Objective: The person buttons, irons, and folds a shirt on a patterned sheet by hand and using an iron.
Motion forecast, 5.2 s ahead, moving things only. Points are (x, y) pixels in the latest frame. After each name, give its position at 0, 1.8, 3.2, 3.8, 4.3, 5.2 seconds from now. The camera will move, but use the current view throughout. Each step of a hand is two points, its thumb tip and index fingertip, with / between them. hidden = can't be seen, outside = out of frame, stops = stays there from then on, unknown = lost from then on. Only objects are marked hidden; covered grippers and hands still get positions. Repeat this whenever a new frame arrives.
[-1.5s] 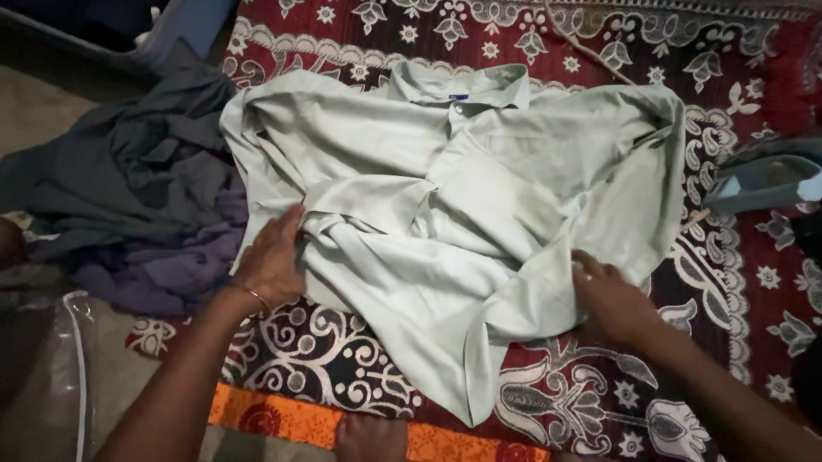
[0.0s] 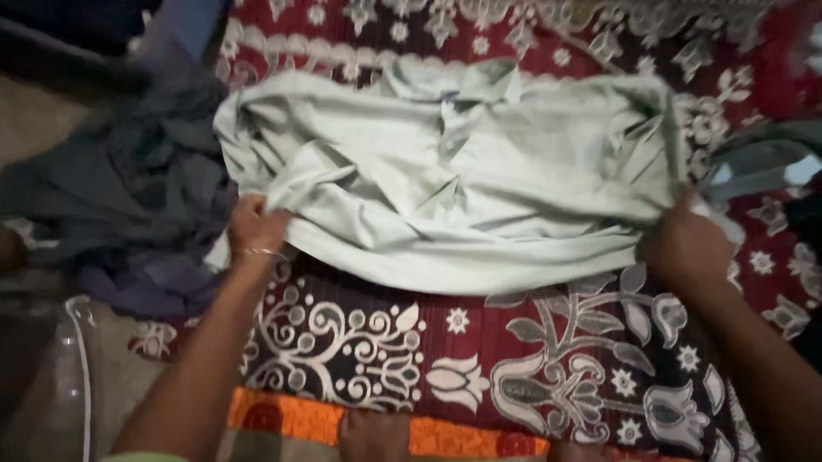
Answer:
pale green button-up shirt: (452, 182) (489, 133) (454, 218) (447, 219) (452, 225) (453, 221)
left hand: (287, 213)/(272, 211) (269, 158)/(263, 149) (403, 367)/(424, 351) (362, 336)/(377, 321) (351, 339)/(350, 326) (377, 284)/(375, 282)
right hand: (643, 232)/(673, 206) (726, 192)/(703, 187) (468, 371)/(440, 316) (474, 350)/(455, 324) (465, 385)/(464, 351) (493, 269)/(502, 270)

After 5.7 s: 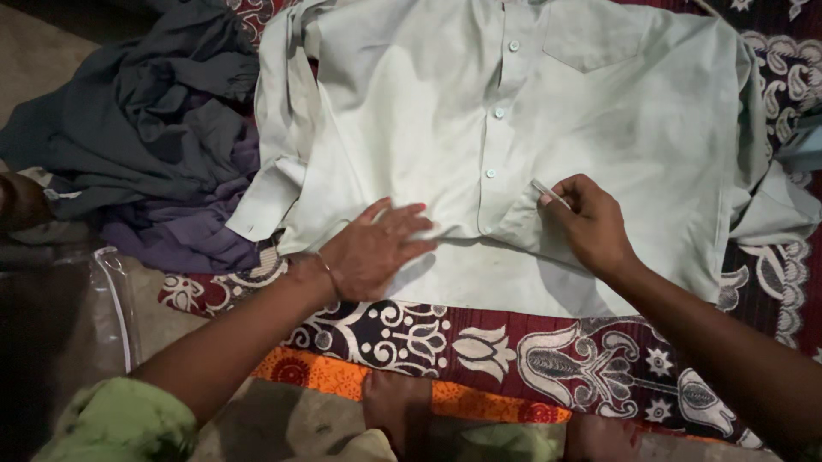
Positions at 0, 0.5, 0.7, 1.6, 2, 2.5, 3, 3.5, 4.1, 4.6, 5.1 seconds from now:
pale green button-up shirt: (495, 144) (495, 143) (499, 143) (492, 147) (497, 136) (500, 131) (494, 130) (497, 182) (484, 148) (484, 159) (485, 81)
left hand: (400, 257)/(433, 236) (435, 209)/(427, 220) (457, 279)/(457, 237) (401, 290)/(423, 295) (319, 222)/(287, 203) (329, 230)/(306, 188) (453, 282)/(463, 261) (409, 230)/(390, 197) (287, 320)/(280, 312) outside outside
right hand: (544, 199)/(555, 201) (546, 197)/(555, 199) (549, 198)/(557, 201) (512, 330)/(509, 309) (647, 302)/(634, 228) (563, 313)/(544, 267) (515, 295)/(487, 258) (514, 298)/(513, 268) (644, 294)/(641, 292) (597, 17)/outside outside

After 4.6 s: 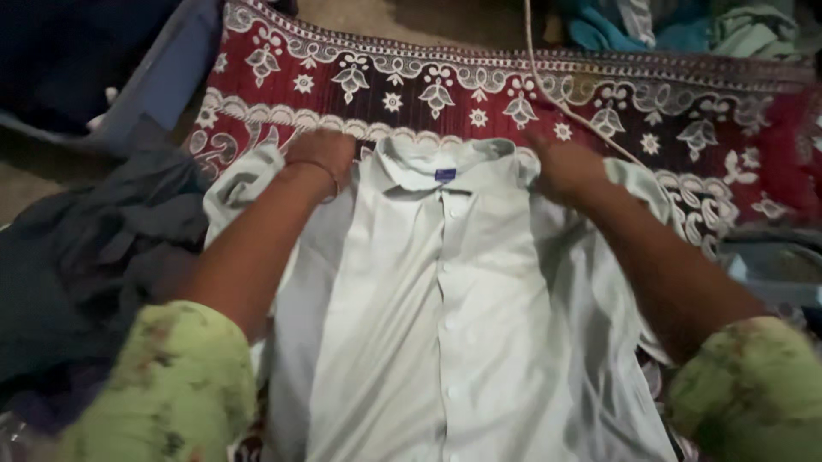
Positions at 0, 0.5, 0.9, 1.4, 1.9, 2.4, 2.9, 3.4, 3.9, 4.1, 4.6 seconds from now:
pale green button-up shirt: (447, 305) (443, 239) (440, 262) (433, 279) (444, 283) (494, 312) (491, 303) (368, 129) (383, 157) (383, 197) (363, 230)
left hand: (342, 164)/(340, 158) (375, 88)/(341, 39) (392, 263)/(384, 219) (295, 314)/(255, 285) (248, 245)/(242, 245) (396, 346)/(351, 277) (278, 326)/(281, 320) (140, 103)/(114, 64) (173, 240)/(222, 209) (216, 307)/(225, 284) (539, 367)/(544, 272)
right hand: (536, 185)/(528, 138) (508, 83)/(578, 15) (440, 288)/(445, 245) (447, 341)/(444, 294) (430, 295)/(439, 278) (581, 219)/(578, 225) (521, 223)/(579, 185) outside (614, 224)/(611, 228) (595, 309)/(585, 285) (545, 317)/(532, 307)

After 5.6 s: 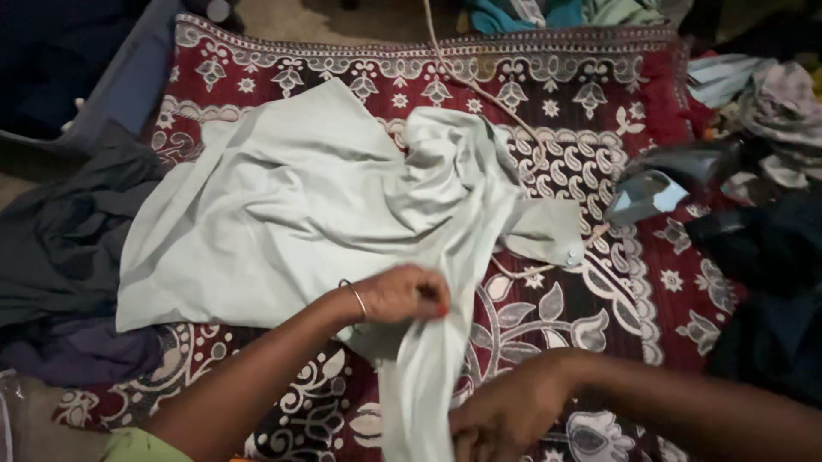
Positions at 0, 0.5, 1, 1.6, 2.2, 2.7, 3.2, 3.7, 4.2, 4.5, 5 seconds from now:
pale green button-up shirt: (334, 231) (327, 238) (335, 229) (347, 260) (357, 212) (375, 206) (309, 237) (367, 260) (383, 260) (391, 237) (413, 254)
left hand: (440, 316)/(440, 311) (452, 177)/(405, 136) (385, 187)/(400, 183) (269, 91)/(265, 93) (254, 94)/(197, 48) (221, 313)/(278, 280) (104, 381)/(175, 337) (259, 433)/(297, 403) (478, 302)/(487, 290) (550, 256)/(607, 211) (523, 198)/(529, 190)
right hand: outside/(477, 442) (524, 246)/(538, 231) (564, 15)/outside (607, 154)/(617, 144) (536, 118)/(576, 98) (509, 334)/(469, 295) (491, 334)/(483, 282) (588, 390)/(576, 376) (580, 320)/(595, 320) (574, 309)/(578, 312) (576, 280)/(581, 263)

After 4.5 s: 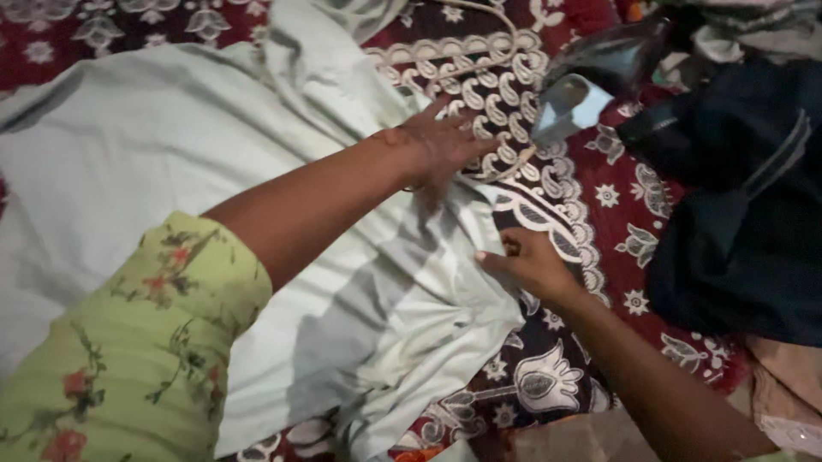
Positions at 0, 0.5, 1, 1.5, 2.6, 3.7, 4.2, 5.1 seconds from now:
pale green button-up shirt: (263, 231) (304, 237) (305, 230) (290, 219) (271, 219) stops
light blue electric iron: (588, 87) (588, 87) (588, 87) (588, 87) (523, 205) (548, 227) (485, 163) (487, 176)
left hand: (445, 208)/(497, 142) (411, 143)/(417, 131) (435, 84)/(425, 89) (498, 233)/(510, 190) (438, 160)/(445, 119) (416, 149)/(416, 102) (415, 150)/(400, 98) (411, 146)/(397, 96)
right hand: (485, 255)/(492, 254) (478, 227)/(483, 204) (507, 222)/(506, 215) (569, 173)/(602, 159) (513, 176)/(531, 175) (521, 190)/(550, 183) (461, 131)/(491, 124) (464, 139)/(493, 135)

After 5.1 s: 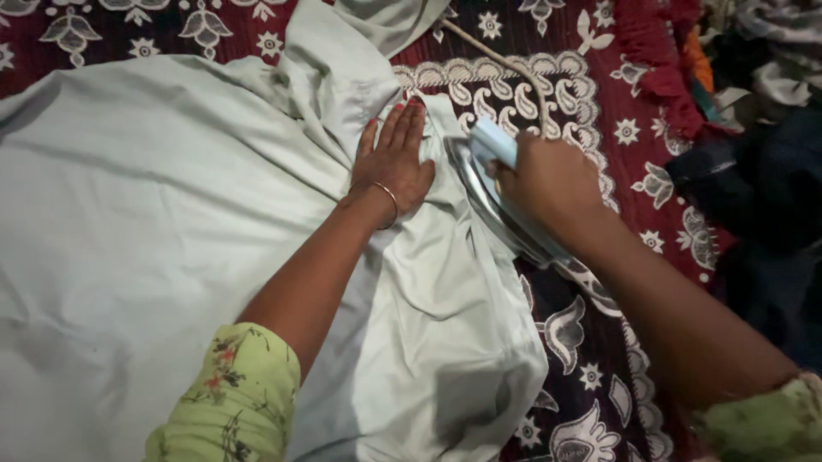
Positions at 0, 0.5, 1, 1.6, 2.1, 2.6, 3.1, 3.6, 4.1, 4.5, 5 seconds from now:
pale green button-up shirt: (263, 244) (276, 248) (310, 229) (297, 244) (277, 265) (308, 287) (311, 273) (306, 268) (291, 256) (278, 252) (282, 290)
light blue electric iron: (507, 195) (580, 269) (644, 141) (630, 124) (615, 141) (600, 134) stops
left hand: (430, 163)/(415, 106) (433, 143)/(427, 113) (487, 178)/(487, 162) (460, 215)/(491, 199) (427, 231)/(451, 209) (276, 296)/(270, 248) (166, 348)/(52, 367) (161, 348)/(160, 341) (73, 335)/(26, 331) (193, 438)/(219, 388) (217, 439)/(214, 427)
right hand: (492, 163)/(523, 159) (568, 242)/(586, 236) (615, 177)/(639, 152) (619, 165)/(631, 148) (584, 186)/(610, 172) (520, 235)/(536, 237) (538, 236)/(582, 208) (485, 223)/(507, 202) (511, 256)/(561, 219) (490, 309)/(508, 306) (537, 314)/(563, 297)

